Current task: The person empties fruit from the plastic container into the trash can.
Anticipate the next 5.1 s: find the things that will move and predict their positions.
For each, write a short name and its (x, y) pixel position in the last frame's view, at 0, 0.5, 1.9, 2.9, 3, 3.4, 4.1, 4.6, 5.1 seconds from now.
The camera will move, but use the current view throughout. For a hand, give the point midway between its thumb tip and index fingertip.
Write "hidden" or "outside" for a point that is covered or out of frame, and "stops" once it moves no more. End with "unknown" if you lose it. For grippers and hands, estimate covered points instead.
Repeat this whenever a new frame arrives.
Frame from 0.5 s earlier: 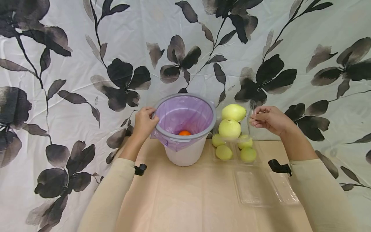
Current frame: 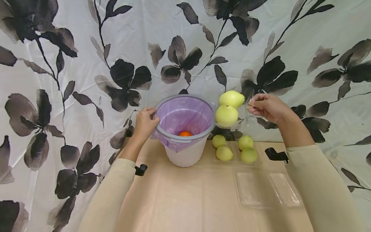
clear plastic container: (232, 110) (216, 94) (196, 92) (196, 88) (199, 88) (216, 92) (242, 125) (232, 157) (221, 178)
yellow lemon: (232, 100) (216, 87) (192, 89) (191, 134) stops
yellow lemon: (227, 116) (209, 104) (191, 106) hidden hidden hidden hidden hidden hidden
right hand: (255, 104) (236, 92) (212, 90) (216, 89) (217, 89) (234, 95) (260, 128) (252, 158) (241, 177)

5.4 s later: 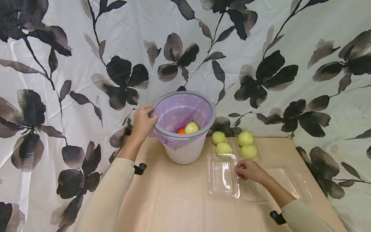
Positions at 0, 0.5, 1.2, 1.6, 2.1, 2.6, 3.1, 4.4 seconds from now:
clear plastic container: (223, 175) (221, 182) (217, 184) stops
yellow lemon: (245, 139) (245, 139) (245, 139) (245, 139) (245, 139) (245, 139) (245, 139) (252, 135)
right hand: (240, 172) (237, 175) (239, 170) (255, 154) (266, 142) (264, 144) (263, 146) (269, 144)

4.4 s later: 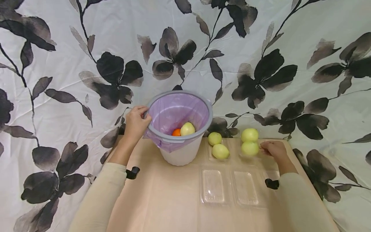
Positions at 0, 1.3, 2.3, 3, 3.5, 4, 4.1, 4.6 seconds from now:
clear plastic container: (250, 146) (249, 129) (229, 97) (208, 87) (201, 86) (195, 85) (194, 84) (191, 83)
yellow lemon: (250, 136) (245, 119) (224, 86) (204, 78) (195, 79) (189, 78) stops
yellow lemon: (250, 148) (248, 135) (224, 106) (205, 98) (198, 98) (192, 98) (191, 98) (189, 96)
right hand: (266, 145) (265, 127) (247, 95) (228, 85) (219, 85) (215, 83) stops

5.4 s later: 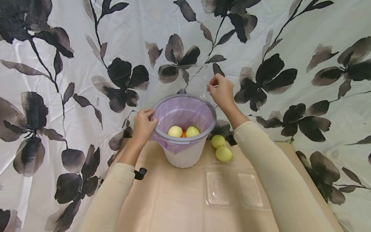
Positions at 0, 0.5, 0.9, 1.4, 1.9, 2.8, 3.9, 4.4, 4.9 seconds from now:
clear plastic container: (194, 82) (205, 84) (224, 95) (251, 117) (260, 131) (253, 152) (250, 154) stops
right hand: (215, 84) (225, 85) (243, 94) (267, 112) (275, 131) (269, 145) (248, 140) (239, 145) (236, 148)

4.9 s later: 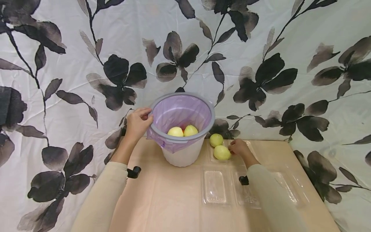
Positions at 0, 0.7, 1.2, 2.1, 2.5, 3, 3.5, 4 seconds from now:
clear plastic container: (220, 151) (220, 151) (222, 147) (233, 133) (239, 123) (234, 105) (224, 94) (212, 90)
yellow lemon: (216, 140) (217, 142) (221, 137) (231, 124) (236, 112) (231, 94) (221, 84) (207, 82)
yellow lemon: (222, 153) (220, 154) (221, 150) (231, 137) (236, 127) (231, 111) (221, 102) (209, 102)
right hand: (234, 147) (235, 148) (239, 143) (252, 130) (257, 119) (253, 100) (243, 89) (230, 86)

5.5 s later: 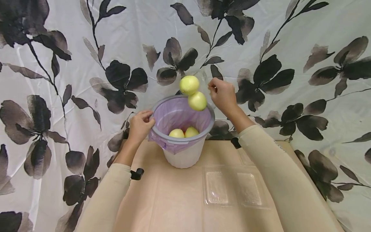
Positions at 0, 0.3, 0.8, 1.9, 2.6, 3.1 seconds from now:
clear plastic container: (195, 88) (193, 87) (196, 84) (242, 100) (228, 137) (223, 148)
yellow lemon: (189, 86) (178, 101) (178, 134) stops
yellow lemon: (197, 101) (195, 101) (188, 136) stops
right hand: (215, 86) (213, 86) (218, 83) (255, 104) (245, 135) (238, 142)

